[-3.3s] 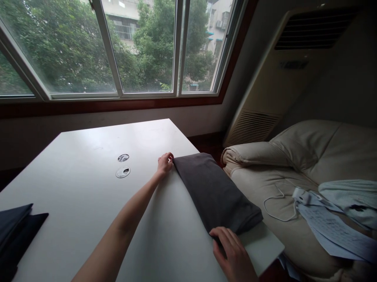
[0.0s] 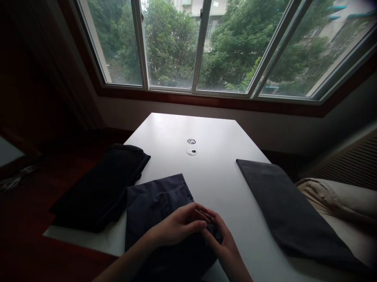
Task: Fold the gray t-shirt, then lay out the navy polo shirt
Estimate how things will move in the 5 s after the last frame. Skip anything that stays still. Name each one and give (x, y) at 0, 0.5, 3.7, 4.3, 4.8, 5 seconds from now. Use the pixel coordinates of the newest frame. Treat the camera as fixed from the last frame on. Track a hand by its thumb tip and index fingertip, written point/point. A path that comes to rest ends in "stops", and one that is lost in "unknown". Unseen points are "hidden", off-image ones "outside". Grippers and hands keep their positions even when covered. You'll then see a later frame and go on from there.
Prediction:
navy polo shirt: (165, 215) (171, 223) (204, 197) (192, 176) (191, 177) (191, 179)
right hand: (203, 223)/(204, 209) (208, 212)/(203, 212) unknown

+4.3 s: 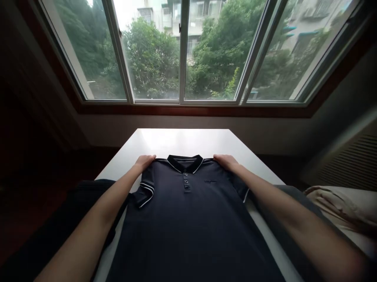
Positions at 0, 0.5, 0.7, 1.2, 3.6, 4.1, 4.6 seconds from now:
navy polo shirt: (188, 219) (188, 222) (188, 228) (188, 239) (190, 261) (189, 260) (190, 250)
left hand: (153, 161)/(154, 161) (152, 166)/(149, 164) (157, 185)/(152, 176) (144, 184)/(147, 176) (182, 250)/(183, 224) stops
right hand: (215, 160)/(215, 162) (226, 167)/(228, 163) (235, 177)/(238, 171) unknown

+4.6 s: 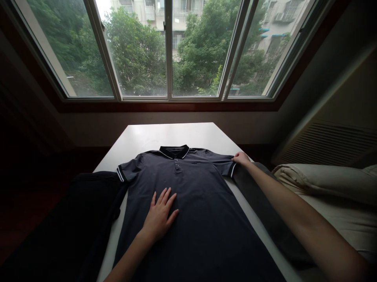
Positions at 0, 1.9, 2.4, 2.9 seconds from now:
navy polo shirt: (184, 211) hidden hidden (184, 228)

